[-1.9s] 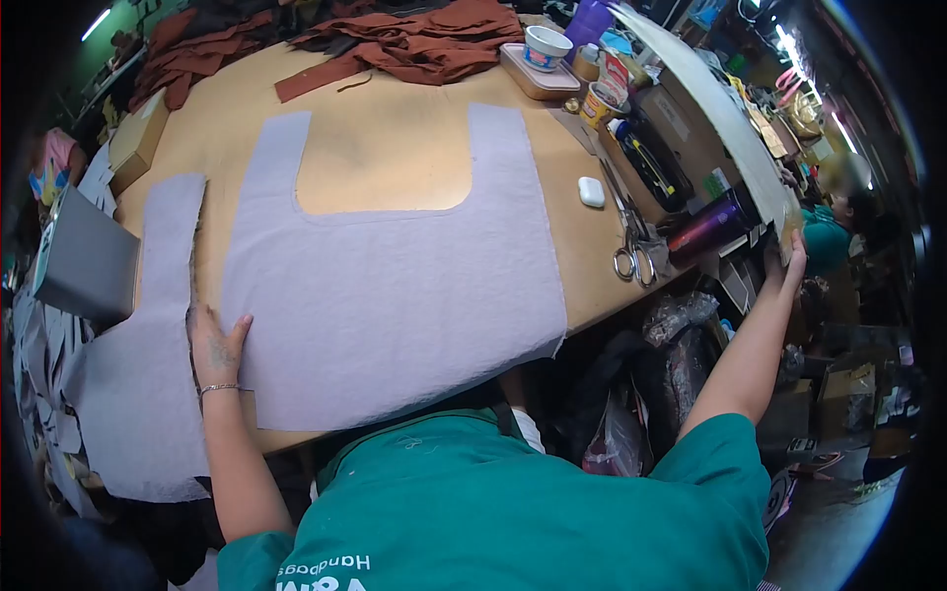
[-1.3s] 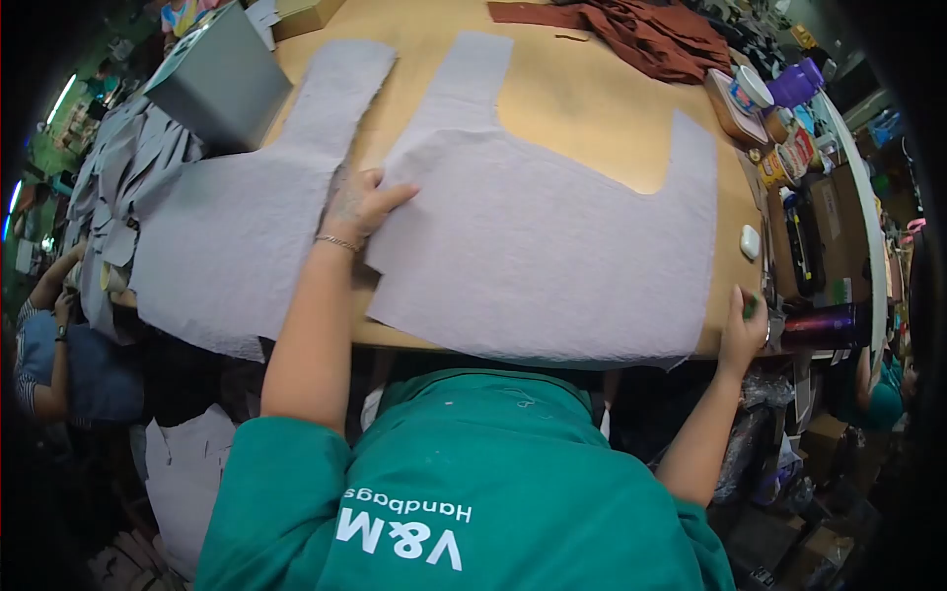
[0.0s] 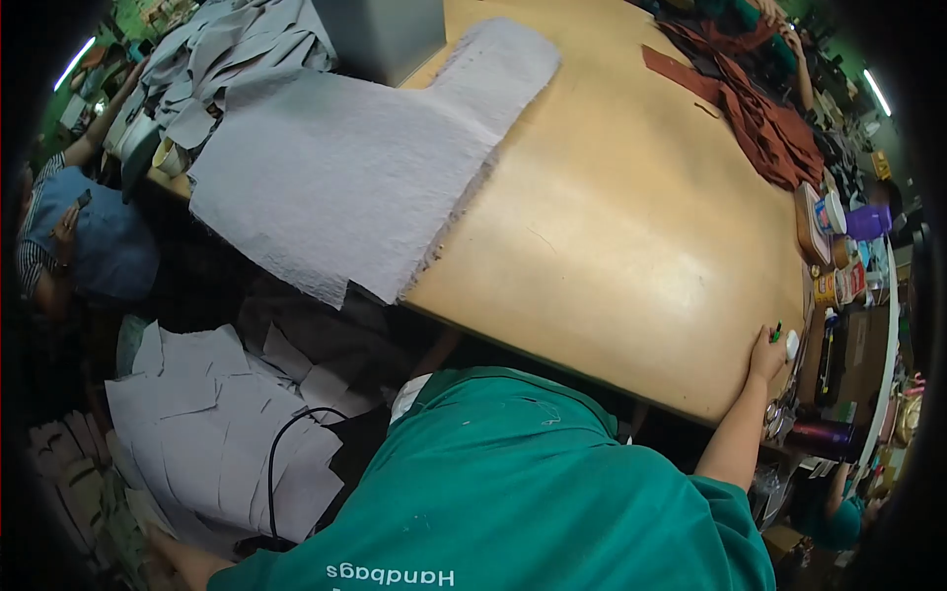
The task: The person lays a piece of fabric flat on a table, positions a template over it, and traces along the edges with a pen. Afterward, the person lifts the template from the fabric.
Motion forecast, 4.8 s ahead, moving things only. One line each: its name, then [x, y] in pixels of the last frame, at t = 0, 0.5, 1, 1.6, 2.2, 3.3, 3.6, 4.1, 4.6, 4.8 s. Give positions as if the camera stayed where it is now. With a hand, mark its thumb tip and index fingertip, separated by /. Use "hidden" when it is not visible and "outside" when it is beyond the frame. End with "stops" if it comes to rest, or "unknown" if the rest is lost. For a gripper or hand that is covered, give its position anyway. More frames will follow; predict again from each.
lavender U-shaped fabric piece: [333, 177] [318, 159] [329, 181] [337, 162] [327, 182] [599, 258] [666, 260] [677, 257] [669, 264] [671, 265]
lavender U-shaped fabric piece: hidden hidden hidden hidden hidden [320, 158] [358, 164] [442, 154] [412, 135] [386, 145]
green pen: [775, 334] [776, 333] [780, 332] [783, 322] hidden [780, 282] [790, 352] [773, 356] stops
left hand: [127, 499]/[126, 506] [504, 167]/[485, 152] [471, 143]/[461, 145] [465, 131]/[461, 144] [459, 59]/[456, 56] [461, 129]/[440, 110] [417, 156]/[387, 128] [519, 68]/[502, 55] [526, 197]/[508, 129] [487, 188]/[472, 139]
right hand: [767, 326]/[770, 333] [769, 327]/[769, 333] [766, 321]/[771, 329] [768, 314]/[773, 321] [767, 325]/[781, 321] [769, 270]/[762, 269] [784, 338]/[790, 352] [764, 338]/[780, 352] stops

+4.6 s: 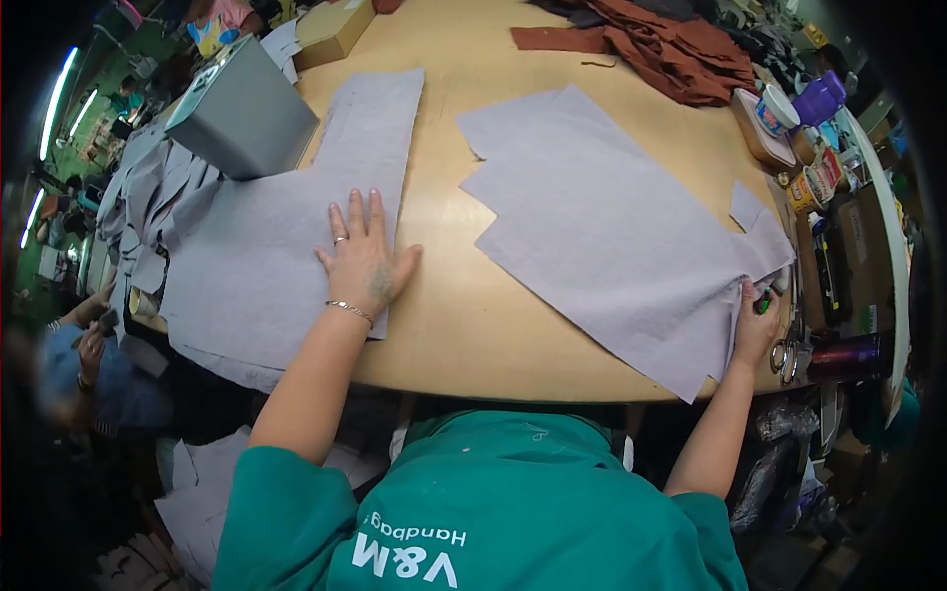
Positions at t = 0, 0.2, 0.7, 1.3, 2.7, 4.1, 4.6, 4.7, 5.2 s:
lavender U-shaped fabric piece: [614, 241] [619, 246] [635, 258] [638, 265] [773, 43] [613, 291] [611, 283] [621, 289] [633, 197]
green pen: [762, 304] [763, 304] [762, 303] [752, 358] hidden [762, 323] [758, 318] [761, 323] [862, 479]
left hand: [411, 251]/[368, 197] [375, 257]/[348, 216] [258, 295]/[244, 268] [514, 214]/[480, 200] unknown
right hand: [746, 281]/[768, 290] [747, 282]/[767, 291] [744, 285]/[765, 290] [736, 352]/[759, 350] unknown

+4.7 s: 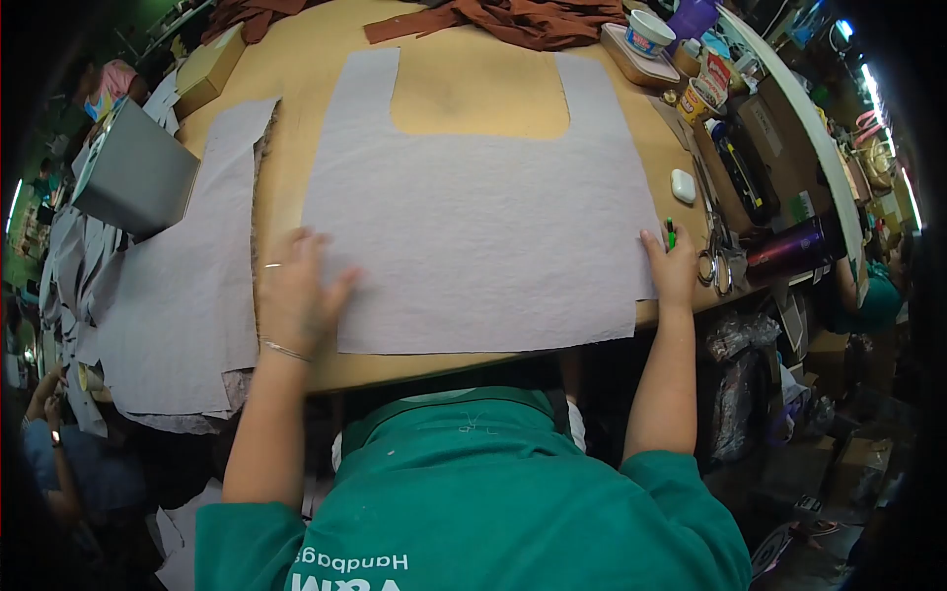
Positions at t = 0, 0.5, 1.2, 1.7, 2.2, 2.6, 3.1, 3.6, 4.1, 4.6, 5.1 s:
beige U-shaped bag template: [812, 126] [812, 126] [824, 139] [861, 174] [478, 273] [470, 231] [477, 231] [480, 229] [474, 227] [478, 230] [475, 211]
lavender U-shaped fabric piece: [482, 236] [473, 125] stops
green pen: [670, 236] [849, 368] hidden hidden [711, 271] [658, 210] [656, 207] [657, 209] [657, 203] [663, 200] [662, 182]
left hand: [356, 277]/[322, 242] [498, 376]/[494, 288] [408, 285]/[379, 228] [381, 258]/[352, 216] [280, 245]/[290, 235] [316, 196]/[310, 193] [319, 205]/[307, 193] [318, 208]/[294, 204] [323, 205]/[298, 198] [323, 204]/[296, 195] [325, 181]/[301, 173]
right hand: [644, 234]/[667, 229] [857, 345]/[843, 337] [872, 268]/[864, 254] [903, 376]/[910, 363] [686, 270]/[686, 247] [635, 213]/[639, 211] [629, 211]/[645, 210] [635, 212]/[652, 216] [632, 211]/[655, 216] [633, 216]/[652, 218] [638, 192]/[647, 189]

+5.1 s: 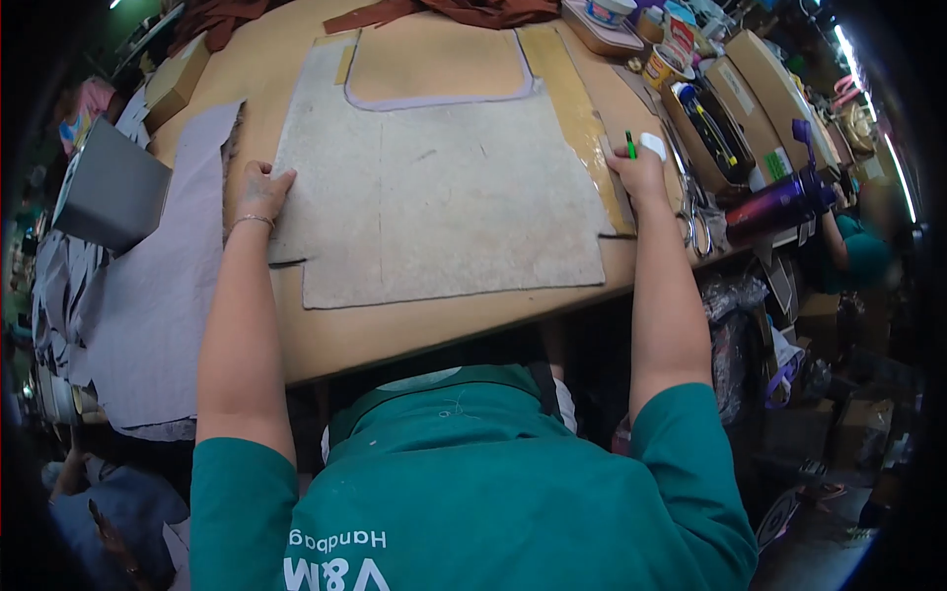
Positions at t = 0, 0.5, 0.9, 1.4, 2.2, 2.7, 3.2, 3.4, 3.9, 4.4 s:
beige U-shaped bag template: [444, 192] [425, 185] [421, 192] [429, 185] [443, 191] [442, 190] [432, 182] stops
left hand: [291, 174]/[267, 169] [293, 177]/[268, 174] [291, 182]/[267, 178] [291, 183]/[268, 179] [290, 180]/[268, 179] [291, 179]/[267, 179] [274, 197]/[261, 198] [278, 203]/[263, 196] [279, 202]/[262, 189] [286, 199]/[268, 206]

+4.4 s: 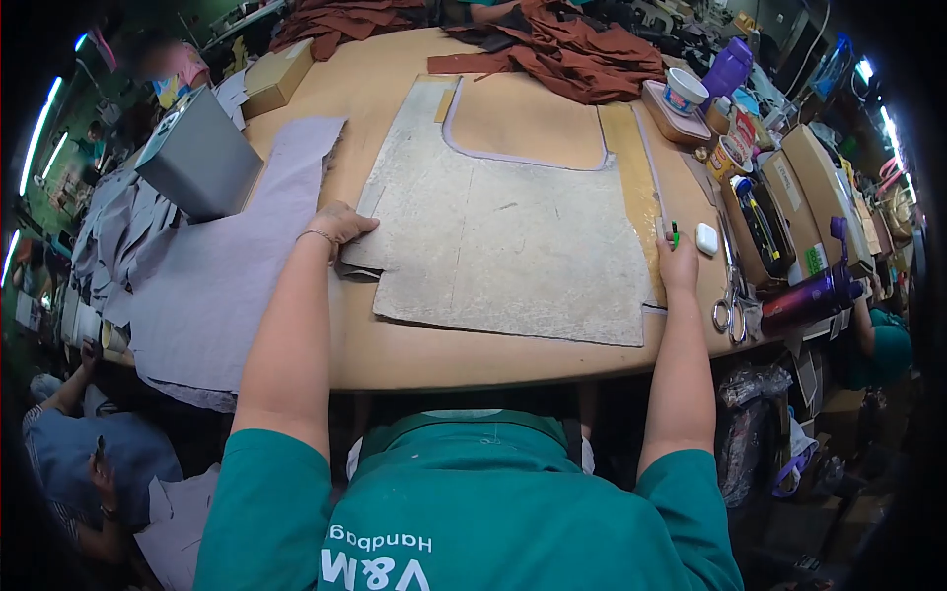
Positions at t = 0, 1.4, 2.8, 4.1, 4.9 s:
beige U-shaped bag template: [512, 239] [512, 263] [507, 245] [509, 251] [515, 246]
green pen: [675, 236] [675, 258] stops
left hand: [379, 224]/[358, 225] [377, 258]/[344, 240] [361, 250]/[348, 231] stops
right hand: [659, 241]/[668, 240] [661, 261]/[671, 261] [663, 263]/[678, 246] [665, 266]/[672, 258] [662, 267]/[673, 258]

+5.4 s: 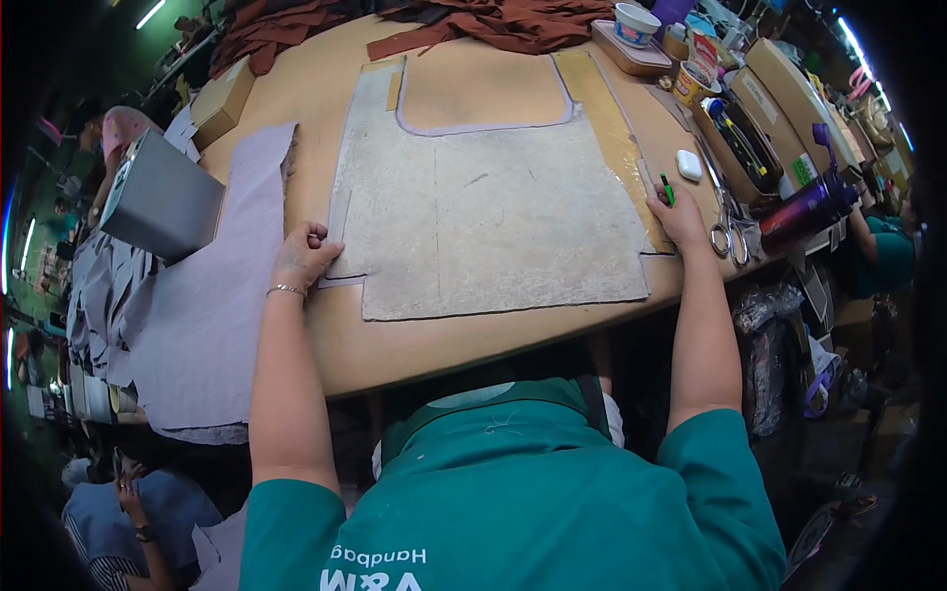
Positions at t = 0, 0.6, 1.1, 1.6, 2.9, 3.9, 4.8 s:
green pen: [667, 192] [666, 191] [531, 208] [345, 251] [698, 249] [695, 220] [667, 232]
left hand: [340, 249]/[324, 237] [340, 247]/[325, 234] [338, 250]/[333, 200] [328, 270]/[328, 210] [475, 277]/[475, 219] [584, 290]/[583, 246] unknown
right hand: [648, 200]/[657, 189] [648, 200]/[659, 194] [708, 191]/[692, 192] [325, 270]/[333, 265] [679, 241]/[680, 243] [685, 216]/[677, 221] [655, 231]/[656, 236]

